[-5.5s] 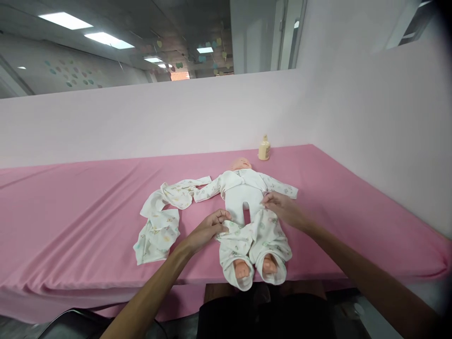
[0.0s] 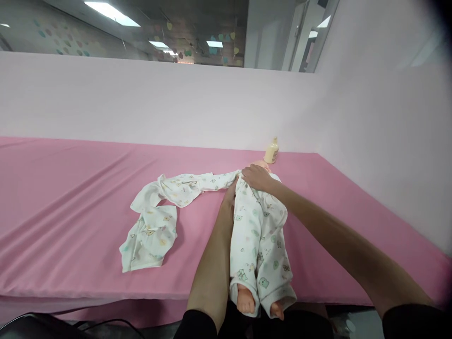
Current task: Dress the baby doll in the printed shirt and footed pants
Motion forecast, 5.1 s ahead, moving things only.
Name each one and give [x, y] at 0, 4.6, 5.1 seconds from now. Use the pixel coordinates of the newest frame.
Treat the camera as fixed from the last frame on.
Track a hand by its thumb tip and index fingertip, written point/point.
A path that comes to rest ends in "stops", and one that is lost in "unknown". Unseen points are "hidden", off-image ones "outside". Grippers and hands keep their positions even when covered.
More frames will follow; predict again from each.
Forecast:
left hand: [241, 174]/[251, 175] [281, 208]/[279, 205] [281, 194]/[278, 191]

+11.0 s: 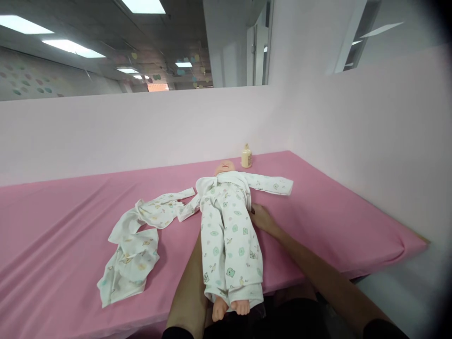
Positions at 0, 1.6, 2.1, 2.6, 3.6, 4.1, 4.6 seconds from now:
green-printed white baby pants: [230, 240] [240, 249] [240, 254] [240, 259] stops
green-printed white baby shirt: [229, 183] [237, 191] [233, 195] [233, 198] stops
baby doll: [227, 207] [237, 217] [236, 219] stops
right hand: [247, 212]/[251, 217] [211, 192]/[212, 195] [215, 205]/[215, 213] [220, 215]/[221, 221] [209, 213]/[209, 214] [209, 217]/[208, 218] [211, 224]/[212, 217]

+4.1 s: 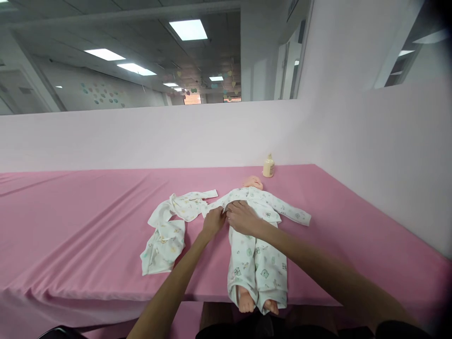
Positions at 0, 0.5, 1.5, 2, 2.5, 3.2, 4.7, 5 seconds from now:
left hand: [222, 214]/[222, 218] [224, 228]/[226, 228] unknown
right hand: [231, 217]/[231, 217] [232, 224]/[233, 218] [280, 220]/[280, 225] [282, 229]/[284, 233] [261, 227]/[260, 231] [253, 187]/[254, 186] [254, 188]/[255, 193] [254, 188]/[254, 192]

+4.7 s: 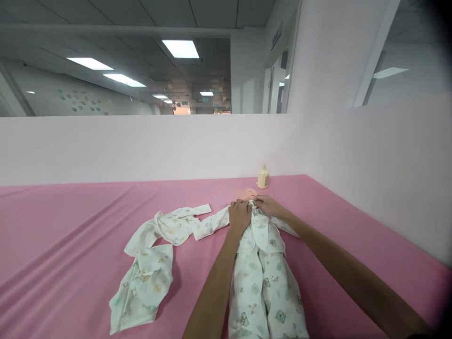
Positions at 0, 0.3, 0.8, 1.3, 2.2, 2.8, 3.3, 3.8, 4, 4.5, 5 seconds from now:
green-printed white baby shirt: [258, 224] [258, 227] [254, 227] [252, 227] [255, 226] [254, 228] [253, 224] [259, 223] [260, 223] [260, 211] [254, 215]
left hand: [249, 206]/[250, 205] [248, 206]/[251, 208] [243, 203]/[246, 206] [243, 204]/[245, 206] [246, 211]/[248, 212] [239, 207]/[241, 212] [240, 209]/[241, 214] [255, 215]/[256, 216] [253, 216]/[252, 223] [218, 206]/[216, 215] [220, 210]/[213, 208]
right hand: [254, 202]/[255, 207] [254, 202]/[253, 206] [250, 208]/[253, 208] [249, 210]/[250, 210] [253, 204]/[252, 208] [249, 215]/[253, 216] [254, 218]/[252, 220] [258, 212]/[265, 213] [260, 214]/[267, 213] [283, 202]/[289, 204] [285, 208]/[285, 213]

